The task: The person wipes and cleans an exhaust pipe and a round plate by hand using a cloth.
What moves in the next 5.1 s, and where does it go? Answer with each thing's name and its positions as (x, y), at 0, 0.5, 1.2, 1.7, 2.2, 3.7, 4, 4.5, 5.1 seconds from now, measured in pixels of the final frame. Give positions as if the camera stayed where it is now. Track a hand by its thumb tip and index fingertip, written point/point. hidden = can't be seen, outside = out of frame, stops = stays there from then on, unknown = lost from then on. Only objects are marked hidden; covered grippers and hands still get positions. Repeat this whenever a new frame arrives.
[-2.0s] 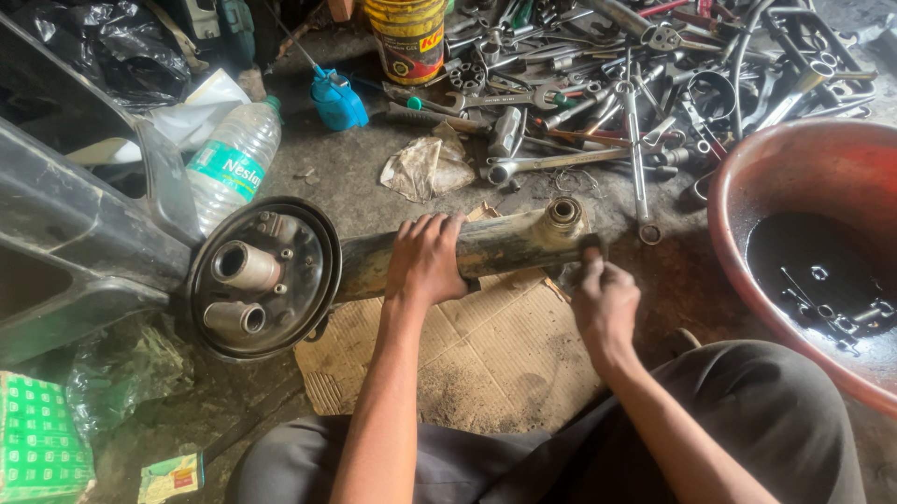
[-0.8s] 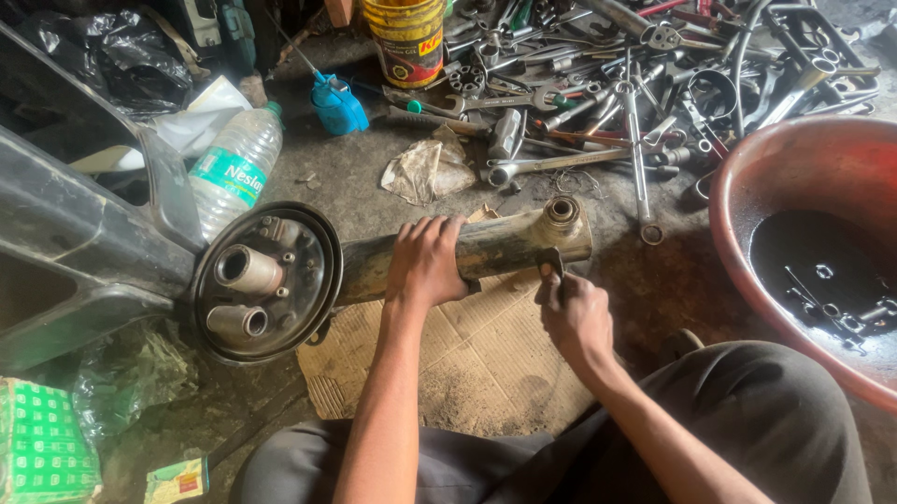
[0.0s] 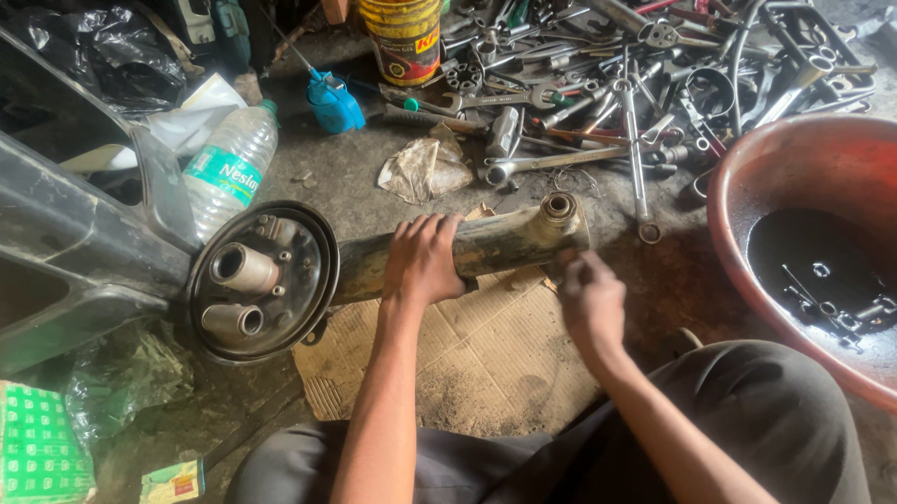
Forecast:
small dark abrasive strip: (572, 258) (584, 247) (547, 259) (577, 244) (542, 270) (596, 242) (605, 250) (605, 201) (556, 234)
left hand: (451, 272)/(457, 215) (450, 269)/(457, 209) (445, 264)/(460, 210) (448, 268)/(455, 213) (446, 265)/(459, 213) (450, 258)/(459, 217) (457, 262)/(465, 222) (459, 274)/(472, 230) (466, 267)/(470, 229)
right hand: (574, 255)/(560, 257) (588, 246)/(565, 270) (538, 264)/(540, 282) (577, 245)/(558, 268) (541, 267)/(538, 271) (591, 241)/(604, 215) (599, 242)/(606, 217) (624, 205)/(613, 200) (568, 230)/(558, 224)

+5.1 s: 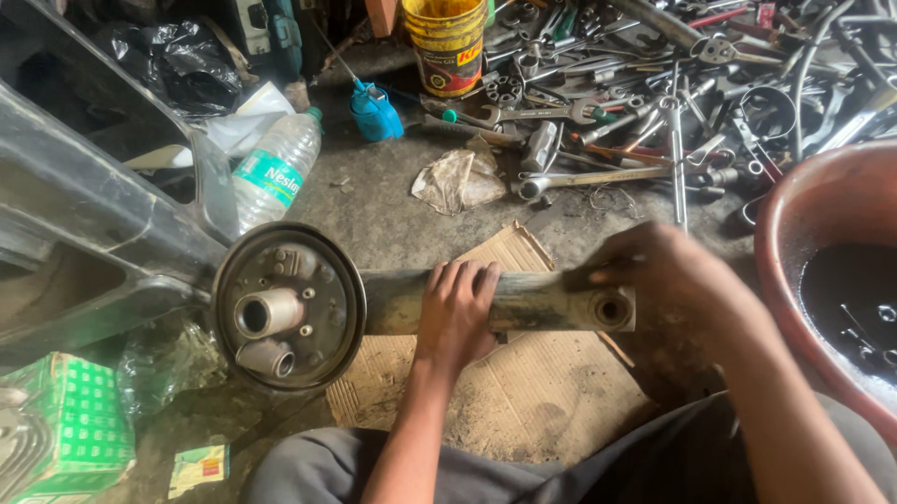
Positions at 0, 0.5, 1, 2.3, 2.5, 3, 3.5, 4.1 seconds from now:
small dark abrasive strip: (583, 279) (580, 274) (625, 224) (566, 287) (563, 273) (558, 294) (578, 282) (571, 302)
left hand: (485, 301)/(492, 264) (490, 297)/(488, 263) (494, 296)/(487, 259) (465, 279)/(485, 251) (467, 279)/(485, 253) (460, 298)/(482, 261) (468, 288)/(490, 257) (464, 291)/(488, 255)
right hand: (597, 276)/(586, 267) (597, 276)/(588, 269) (633, 223)/(631, 215) (546, 321)/(560, 288) (545, 303)/(559, 270) (564, 342)/(565, 295) (563, 325)/(575, 295) (574, 344)/(588, 281)

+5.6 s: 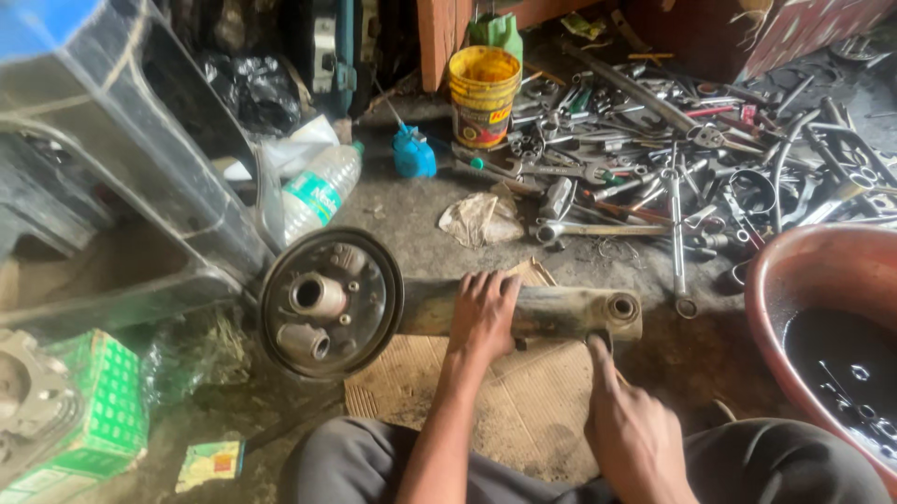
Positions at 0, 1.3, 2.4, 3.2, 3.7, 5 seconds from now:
metal pipe arm with round black plate: (428, 307) (428, 302) (429, 308) (444, 309) (455, 316) (449, 308)
small dark abrasive strip: (600, 340) (744, 298) (616, 223) (630, 243) hidden (589, 295)
left hand: (491, 319)/(513, 276) (497, 308)/(517, 272) (492, 291)/(506, 254) (497, 297)/(522, 267) (511, 313)/(532, 273) (598, 302)/(588, 288)
right hand: (602, 406)/(606, 344) (737, 335)/(724, 322) (627, 242)/(622, 226) (639, 256)/(632, 243) (652, 278)/(643, 254) (601, 285)/(607, 282)

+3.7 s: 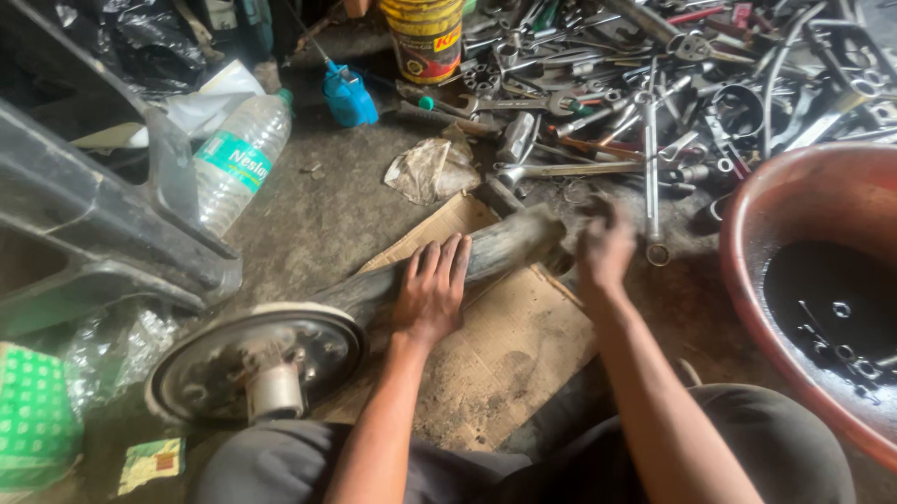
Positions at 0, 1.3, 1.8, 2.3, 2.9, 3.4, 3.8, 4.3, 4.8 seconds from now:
small dark abrasive strip: hidden (542, 247) (543, 245) (528, 256) (529, 263) (536, 260) hidden hidden hidden
left hand: (444, 279)/(461, 234) (534, 260)/(525, 244) (523, 256)/(526, 250) (519, 282)/(530, 260) (528, 278)/(526, 253) (521, 267)/(524, 269) (442, 273)/(431, 228) (429, 299)/(417, 245) (425, 297)/(416, 248)
right hand: (600, 224)/(591, 197) (553, 235)/(560, 231) (555, 238)/(569, 233) (528, 254)/(546, 261) (525, 265)/(552, 258) (529, 262)/(557, 265) (551, 268)/(559, 275) (539, 270)/(560, 259) (541, 269)/(561, 262)

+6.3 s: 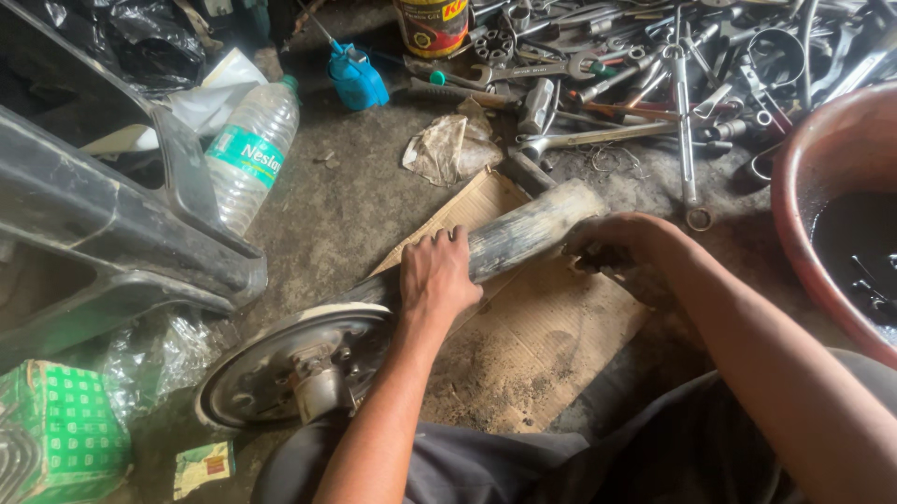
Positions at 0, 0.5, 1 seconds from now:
right hand: (566, 250)/(570, 258) (565, 244)/(568, 251) (581, 239)/(601, 248)

